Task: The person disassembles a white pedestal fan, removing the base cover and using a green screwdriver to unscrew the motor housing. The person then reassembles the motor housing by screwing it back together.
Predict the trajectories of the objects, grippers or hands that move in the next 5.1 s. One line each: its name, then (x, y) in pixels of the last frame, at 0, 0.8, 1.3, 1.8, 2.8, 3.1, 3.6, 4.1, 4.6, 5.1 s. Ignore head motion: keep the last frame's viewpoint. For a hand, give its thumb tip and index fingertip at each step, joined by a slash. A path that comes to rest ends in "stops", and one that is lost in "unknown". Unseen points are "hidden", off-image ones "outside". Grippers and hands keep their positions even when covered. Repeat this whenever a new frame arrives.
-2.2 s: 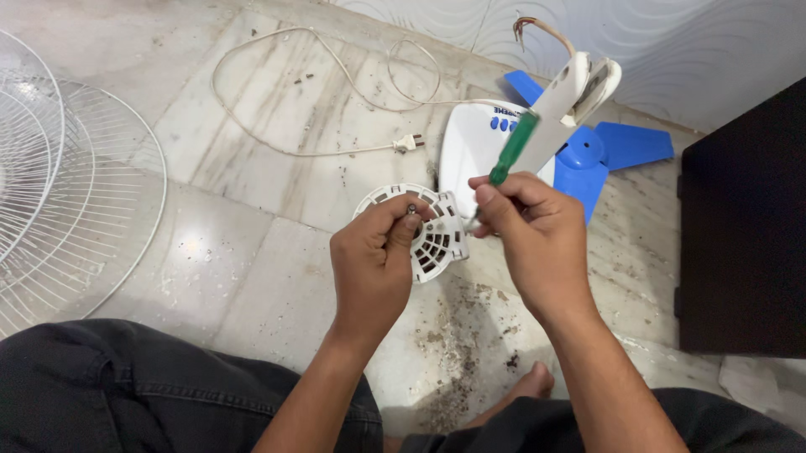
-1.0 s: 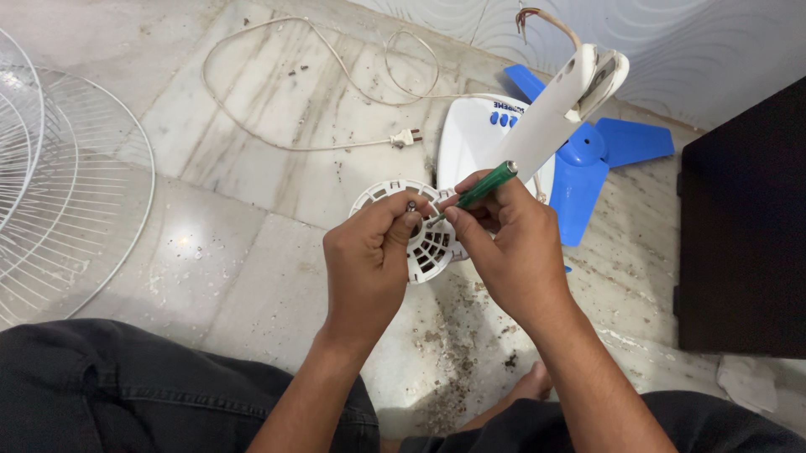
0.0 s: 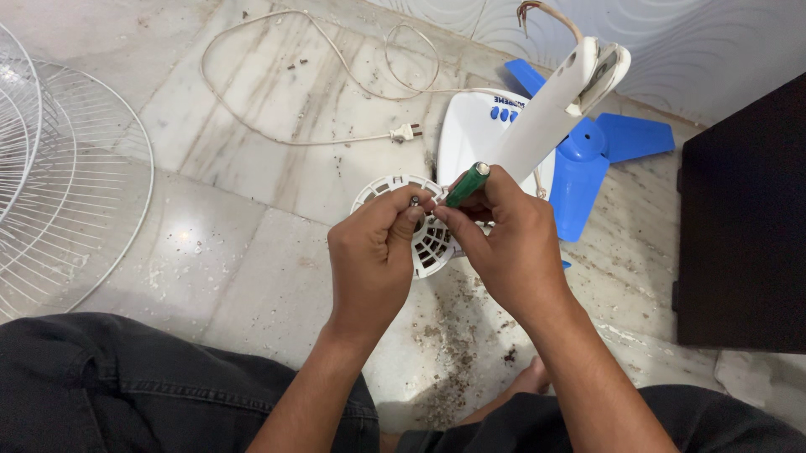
green screwdriver: (461, 190) (462, 190) (463, 195) (463, 196) (481, 195) (480, 193) (459, 194) (459, 196) (481, 210) (473, 189)
right hand: (440, 210)/(459, 197) (438, 210)/(456, 200) (437, 213)/(442, 201) (433, 214)/(446, 206) (459, 202)/(476, 182) (458, 201)/(476, 180) (433, 209)/(457, 195) (429, 211)/(449, 196) (453, 222)/(448, 191) (459, 203)/(458, 182)

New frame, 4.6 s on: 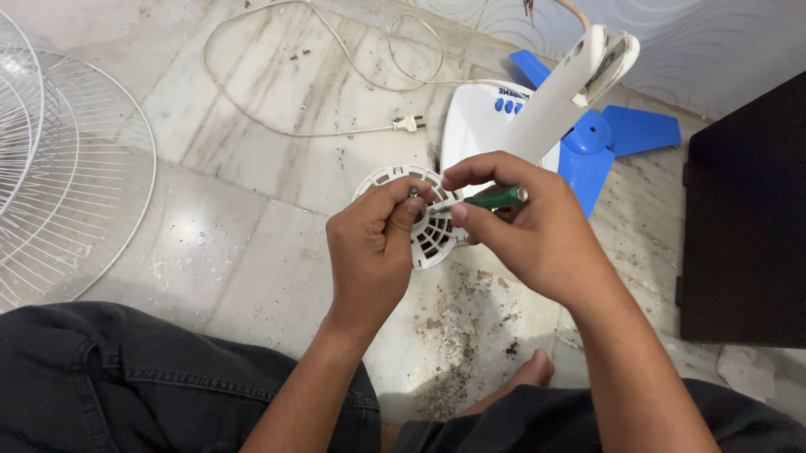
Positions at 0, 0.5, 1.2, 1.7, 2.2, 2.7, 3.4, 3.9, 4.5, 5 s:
green screwdriver: (485, 200) (477, 179) (454, 184) (457, 179) (447, 179) (451, 179) (462, 175) (470, 171) (469, 174) (468, 181)
right hand: (456, 212)/(451, 180) (463, 192)/(462, 171) (439, 202)/(450, 183) (436, 197)/(451, 172) (439, 202)/(442, 181) (440, 197)/(452, 185) (436, 191)/(458, 178) (442, 191)/(460, 163) (439, 190)/(456, 176) (437, 196)/(462, 183)

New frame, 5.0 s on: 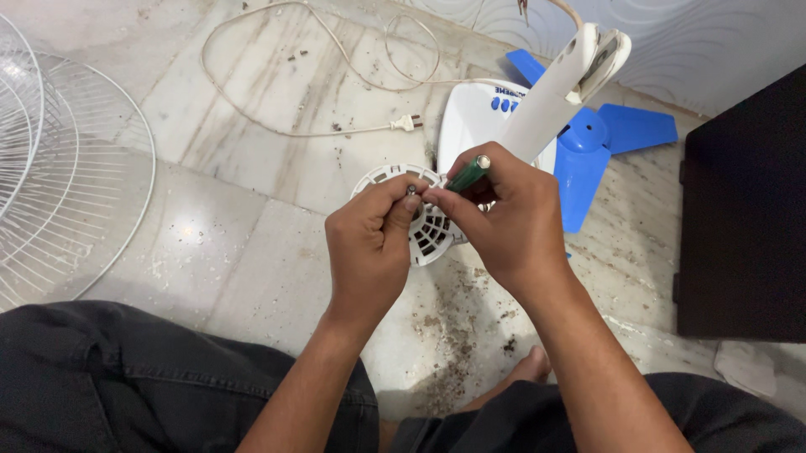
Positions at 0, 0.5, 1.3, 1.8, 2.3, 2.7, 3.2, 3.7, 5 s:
green screwdriver: (463, 179) (470, 184) (459, 168) (460, 169) (452, 173) (460, 171) (449, 177) stops
right hand: (433, 194)/(458, 181) (443, 177)/(454, 149) (465, 171)/(468, 146) (466, 171)/(468, 147) (450, 179)/(464, 156) (450, 177)/(466, 125) (449, 180)/(451, 142) (465, 174)/(450, 131) (453, 171)/(446, 134)

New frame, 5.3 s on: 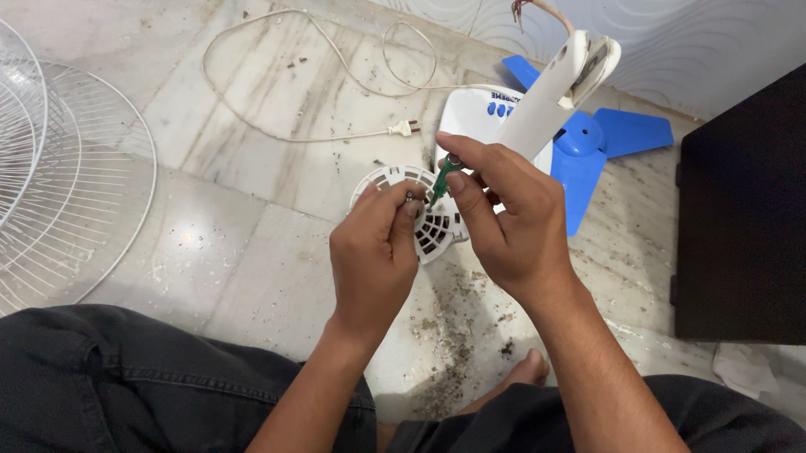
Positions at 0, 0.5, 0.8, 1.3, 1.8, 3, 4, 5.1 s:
left hand: (414, 196)/(421, 188) (424, 202)/(414, 176) (419, 193)/(421, 189) (426, 189)/(423, 189) (422, 186)/(419, 184) stops
right hand: (450, 176)/(443, 136) (451, 175)/(444, 136) (450, 176)/(444, 136) (455, 172)/(449, 136) (449, 176)/(446, 142) (452, 177)/(458, 138) (462, 173)/(460, 136) (459, 174)/(460, 145)

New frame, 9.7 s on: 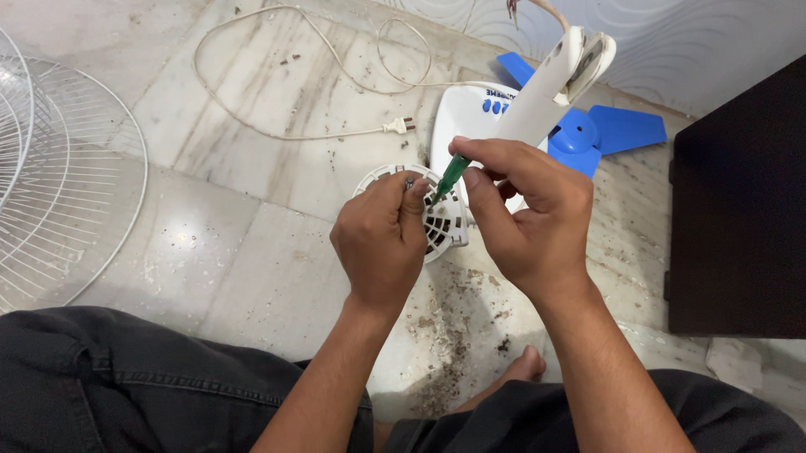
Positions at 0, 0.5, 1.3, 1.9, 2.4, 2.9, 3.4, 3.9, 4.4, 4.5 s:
right hand: (470, 169)/(461, 143) (462, 176)/(463, 151) (473, 170)/(460, 142) (473, 169)/(460, 139) (465, 170)/(466, 146) (465, 166)/(469, 148) (468, 166)/(467, 142) (463, 170)/(471, 151) (459, 173)/(474, 155) (464, 173)/(469, 150)

